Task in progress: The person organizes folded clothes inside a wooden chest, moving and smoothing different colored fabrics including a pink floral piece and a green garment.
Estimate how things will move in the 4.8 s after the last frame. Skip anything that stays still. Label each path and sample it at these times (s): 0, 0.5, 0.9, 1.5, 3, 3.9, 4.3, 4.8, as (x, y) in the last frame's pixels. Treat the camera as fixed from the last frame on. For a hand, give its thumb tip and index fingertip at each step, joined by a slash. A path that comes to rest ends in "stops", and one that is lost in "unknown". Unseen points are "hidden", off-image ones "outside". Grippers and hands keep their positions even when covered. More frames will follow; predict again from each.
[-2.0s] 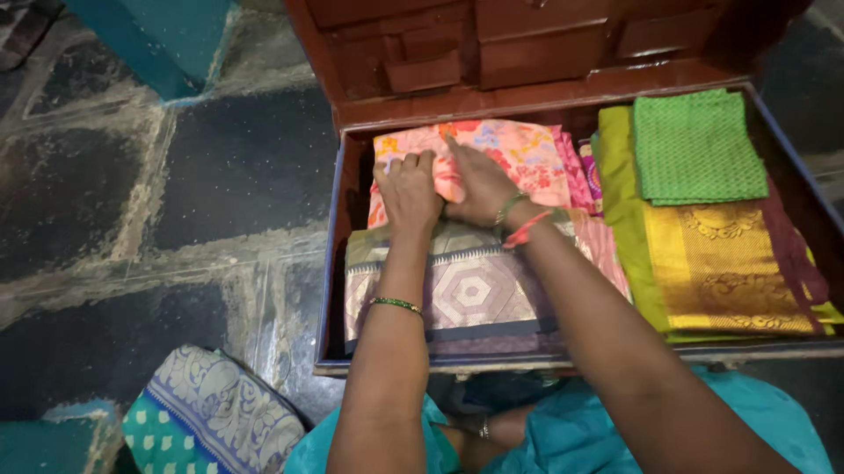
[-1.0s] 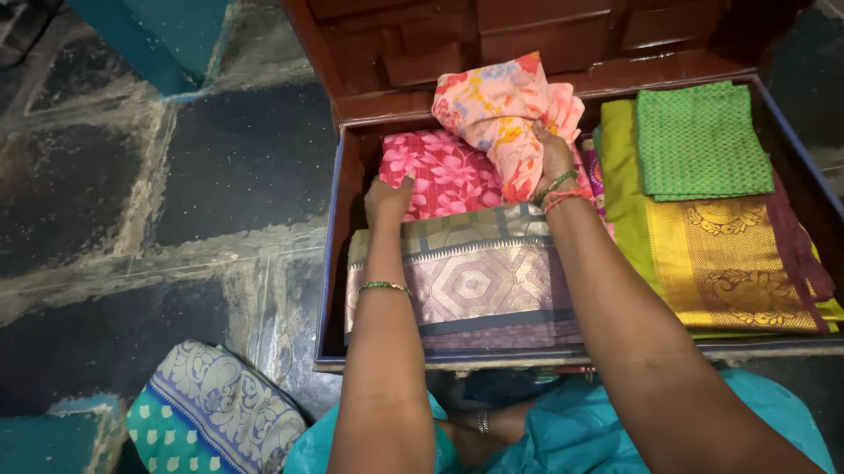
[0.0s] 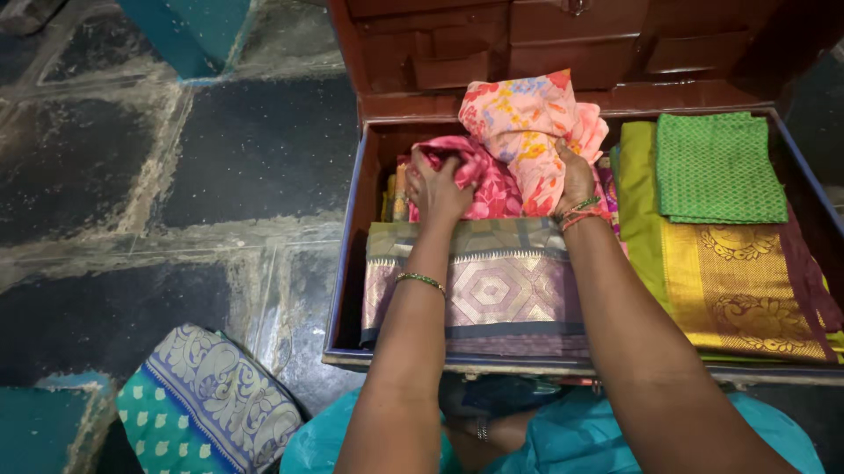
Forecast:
peach floral cloth: (531, 132) (532, 131) (538, 130) (548, 132) (477, 194) stops
pink floral cloth: (475, 178) (468, 174) (487, 161) (492, 154) (475, 62) (497, 167) (484, 171) (494, 167)
left hand: (476, 186)/(457, 160) (461, 182)/(437, 188) (480, 179)/(460, 160) (496, 172)/(464, 135) (404, 43)/(395, 21) (419, 178)/(398, 166) (397, 176)/(383, 174) (441, 143)/(421, 119)
right hand: (560, 139)/(537, 136) (560, 138)/(537, 138) (561, 137)/(542, 134) (566, 135)/(551, 130) (578, 127)/(528, 124) (573, 159)/(577, 152) (585, 153)/(600, 181) (621, 159)/(599, 174)

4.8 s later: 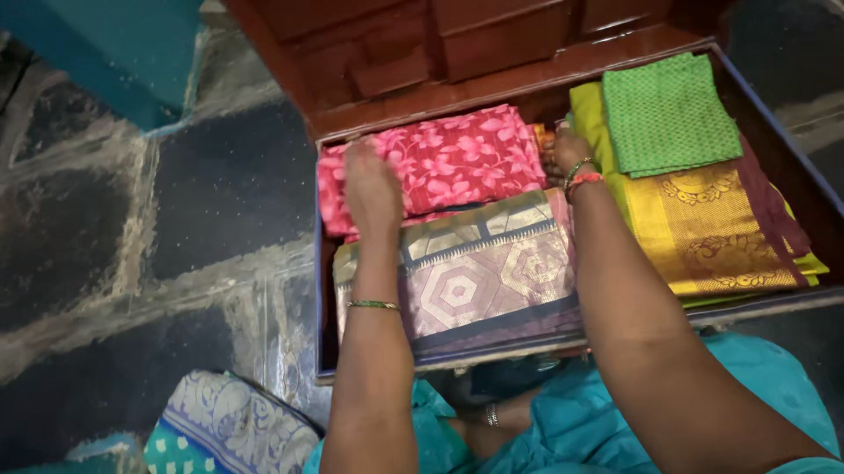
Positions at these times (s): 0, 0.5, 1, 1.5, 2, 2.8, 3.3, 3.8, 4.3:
peach floral cloth: (424, 196) (424, 196) (507, 195) hidden hidden (514, 195) (491, 172) hidden hidden
pink floral cloth: (433, 167) (424, 170) (431, 167) (426, 170) (430, 166) (430, 166) (411, 164) (438, 170) (442, 169)
left hand: (378, 156)/(353, 138) (500, 206)/(467, 148) (503, 189)/(477, 159) (478, 152)/(459, 163) (515, 201)/(486, 141) (492, 188)/(487, 146) (464, 157)/(451, 132) (525, 187)/(517, 154) (433, 160)/(400, 135)
right hand: (563, 128)/(549, 147) (530, 101)/(508, 115) (517, 173)/(527, 180) (524, 144)/(522, 169) (500, 165)/(501, 139) (504, 160)/(503, 129) (484, 164)/(491, 153) (522, 150)/(531, 163) (536, 70)/(540, 51)

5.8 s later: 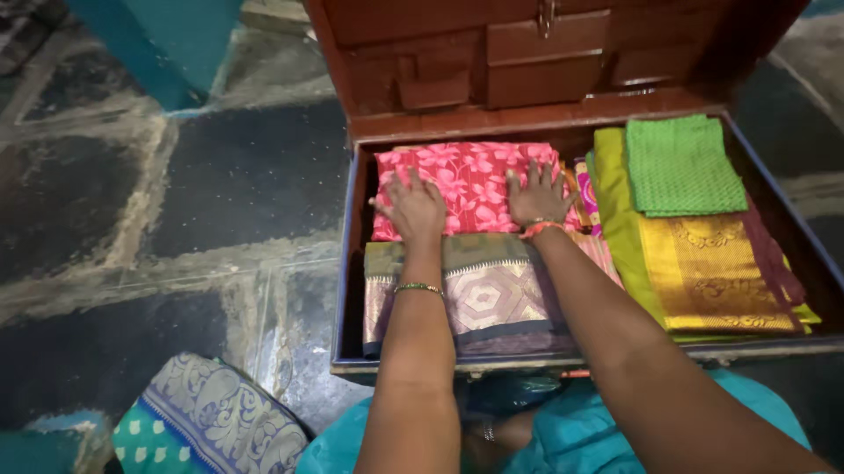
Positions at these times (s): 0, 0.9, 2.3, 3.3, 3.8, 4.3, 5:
green patterned cloth: (683, 165) (683, 165) (683, 165) (683, 165) (693, 172) (489, 116) (457, 194)
left hand: (430, 179)/(407, 163) (486, 263)/(457, 230) (451, 370)/(420, 264) (524, 272)/(486, 221) (530, 256)/(504, 224) (524, 253)/(497, 221) (515, 253)/(488, 223)
right hand: (510, 175)/(537, 159) (502, 324)/(503, 245) (552, 365)/(527, 261) (649, 231)/(678, 188) (675, 200)/(675, 189) (529, 155)/(513, 126) (510, 204)/(495, 191)

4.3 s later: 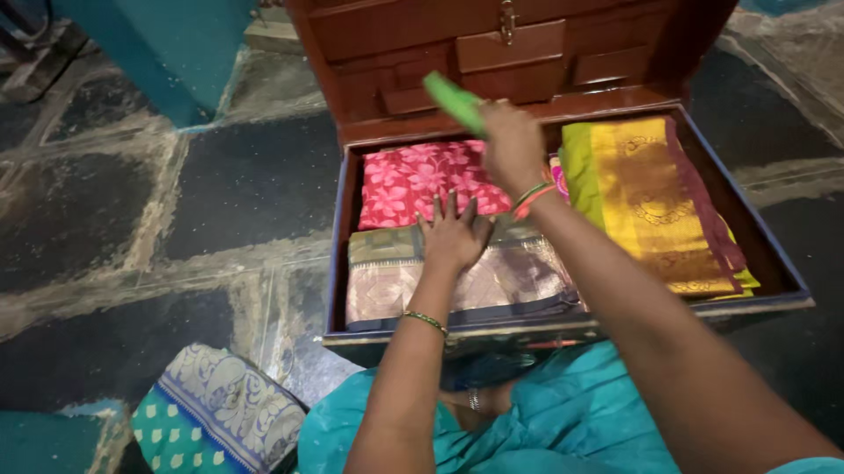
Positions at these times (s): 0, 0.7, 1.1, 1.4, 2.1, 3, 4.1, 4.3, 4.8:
green patterned cloth: (456, 103) (435, 179) (439, 175) (442, 155) (435, 174) (445, 181) (443, 178) (458, 190) (469, 207)
left hand: (492, 222)/(470, 198) (486, 223)/(463, 201) (487, 221)/(461, 201) (480, 216)/(454, 199) (466, 210)/(430, 182) (458, 186)/(423, 169) (393, 197)/(406, 200) (386, 208)/(381, 211) (477, 228)/(443, 199)
right hand: (488, 132)/(472, 107) (482, 183)/(469, 172) (469, 170)/(473, 174) (465, 174)/(480, 148) (471, 170)/(480, 150) (459, 187)/(466, 148) (484, 178)/(488, 163) (532, 196)/(525, 183) (535, 190)/(532, 185)

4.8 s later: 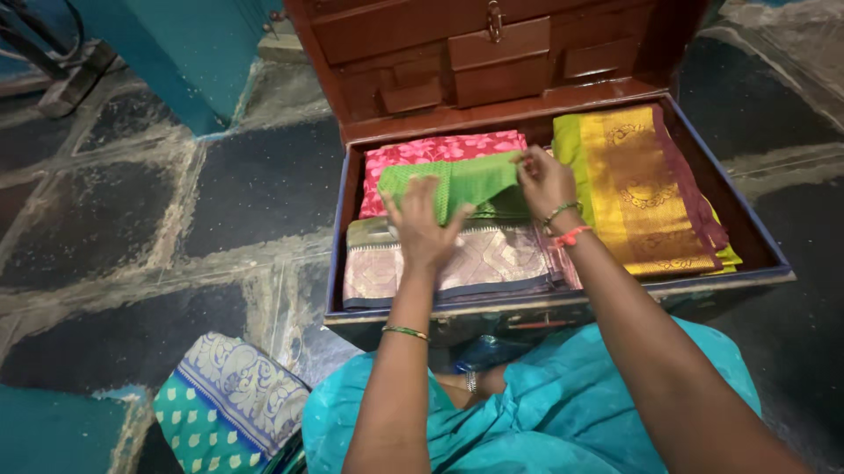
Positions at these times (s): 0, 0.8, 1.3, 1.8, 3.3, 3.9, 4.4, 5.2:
green patterned cloth: (455, 187) (452, 184) (469, 170) (476, 168) (497, 191) (504, 185) (506, 187) (509, 197)
left hand: (460, 203)/(429, 178) (446, 185)/(451, 161) (462, 147)/(457, 143) (433, 176)/(422, 162) (359, 137)/(353, 124) (358, 186)/(340, 194) (390, 216)/(347, 181) (413, 237)/(393, 200)
right hand: (517, 170)/(515, 165) (509, 176)/(522, 149) (507, 157)/(525, 138) (500, 113)/(500, 105) (670, 94)/(682, 94) (637, 120)/(658, 117) (628, 178)/(672, 148) (633, 247)/(633, 201)

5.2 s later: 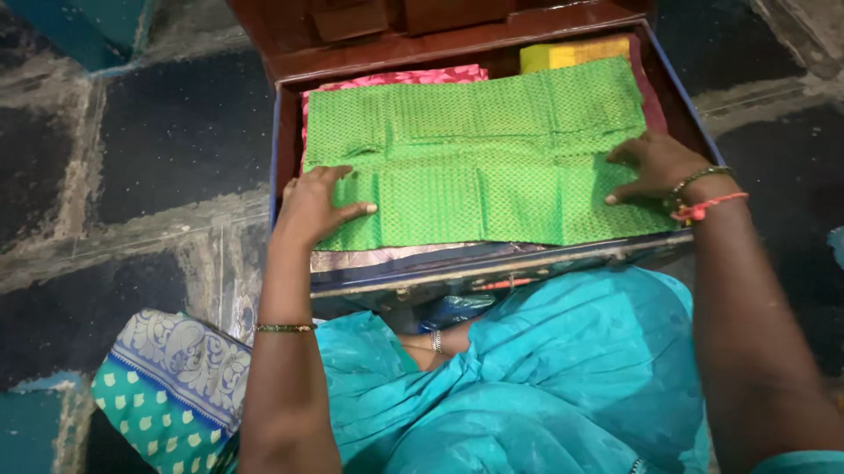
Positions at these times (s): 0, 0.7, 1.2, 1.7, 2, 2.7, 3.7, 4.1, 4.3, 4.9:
green patterned cloth: (480, 155) (474, 141) (472, 139) (476, 142) (479, 142) (480, 153) stops
left hand: (373, 207)/(347, 164) (312, 161)/(302, 156) (297, 169)/(285, 202) (297, 172)/(291, 175) (307, 196)/(299, 195) (453, 207)/(435, 167) (427, 118)/(413, 96) (387, 116)/(364, 99) (378, 125)/(353, 109) (435, 142)/(418, 116)
right hand: (609, 205)/(611, 154) (644, 126)/(655, 114) (628, 140)/(636, 131) (663, 149)/(683, 120) (639, 174)/(668, 140) (520, 207)/(513, 176) (435, 112)/(448, 90) (506, 102)/(526, 71) (530, 97)/(553, 65) (476, 134)/(493, 128)

